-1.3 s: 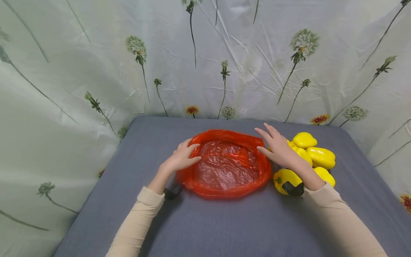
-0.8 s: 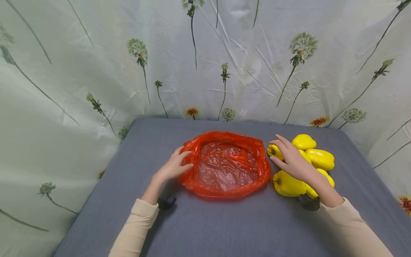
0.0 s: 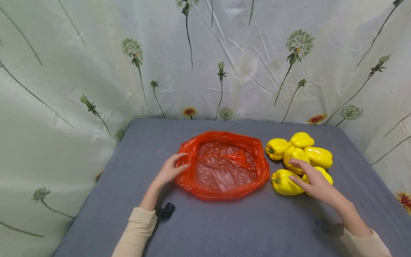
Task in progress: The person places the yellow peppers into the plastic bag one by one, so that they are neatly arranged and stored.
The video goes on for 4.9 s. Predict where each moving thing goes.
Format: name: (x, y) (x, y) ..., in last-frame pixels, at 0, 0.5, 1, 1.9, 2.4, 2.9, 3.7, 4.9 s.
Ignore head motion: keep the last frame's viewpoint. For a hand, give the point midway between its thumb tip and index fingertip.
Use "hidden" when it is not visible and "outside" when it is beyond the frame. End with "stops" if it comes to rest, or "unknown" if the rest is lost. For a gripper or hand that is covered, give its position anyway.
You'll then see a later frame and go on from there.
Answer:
yellow bell pepper: (287, 183) (287, 183) (287, 182) (285, 178) (283, 172) (276, 166) (252, 155) (223, 151)
right hand: (288, 171) (285, 181) (283, 186) (282, 180) (283, 173) (279, 164) (258, 150) (227, 142)

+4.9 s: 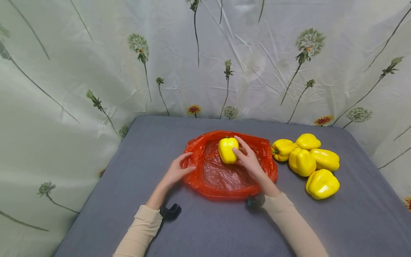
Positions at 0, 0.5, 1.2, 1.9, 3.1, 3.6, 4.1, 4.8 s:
yellow bell pepper: (229, 151) (221, 149) (220, 149) (216, 146) stops
right hand: (233, 142) (224, 142) (224, 146) (219, 149) (240, 151) (265, 151) (299, 155) (341, 170)

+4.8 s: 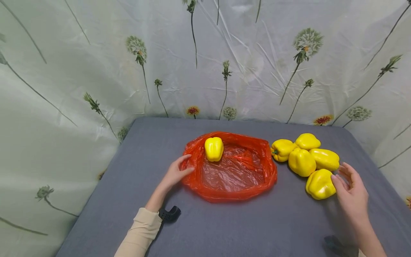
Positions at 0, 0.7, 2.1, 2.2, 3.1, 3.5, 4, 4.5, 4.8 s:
yellow bell pepper: (322, 184) (322, 184) (318, 179) (318, 178) (305, 165) (294, 161) (275, 156) (258, 152) (249, 152)
right hand: (340, 170) (343, 182) (327, 176) (327, 176) (315, 163) (302, 158) (281, 153) (263, 148) (253, 147)

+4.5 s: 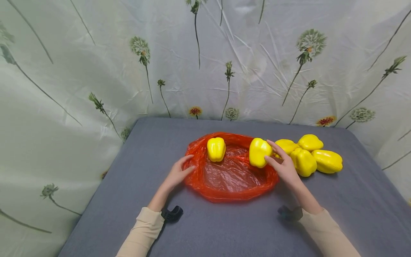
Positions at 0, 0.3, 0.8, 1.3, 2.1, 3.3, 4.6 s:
yellow bell pepper: (260, 153) (251, 152) (240, 151) (236, 149) hidden (234, 149) (234, 149)
right hand: (265, 149) (255, 147) (244, 146) (240, 144) unknown

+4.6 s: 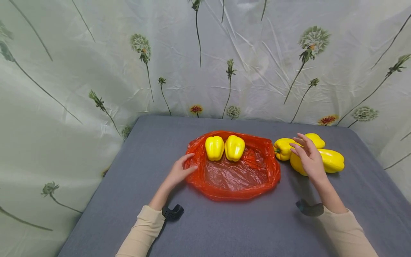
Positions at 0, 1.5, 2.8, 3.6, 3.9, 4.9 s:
yellow bell pepper: (301, 163) (295, 172) (294, 174) (294, 162) (289, 158) (259, 154)
right hand: (296, 138) (305, 158) (297, 165) (298, 156) (292, 152) (259, 146)

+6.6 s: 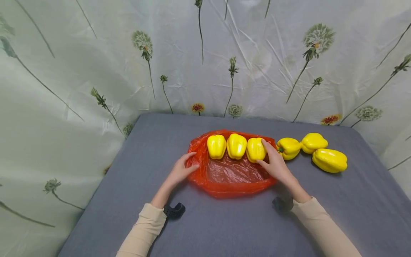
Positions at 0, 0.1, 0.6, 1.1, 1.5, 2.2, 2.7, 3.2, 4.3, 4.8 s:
yellow bell pepper: (289, 148) (289, 148) (289, 148) (289, 148) (289, 148) (289, 148) (289, 150) (290, 153) stops
right hand: (259, 150) (259, 150) (262, 151) (280, 147) (290, 143) (290, 142) (287, 149) (287, 154) (289, 155) (298, 150)

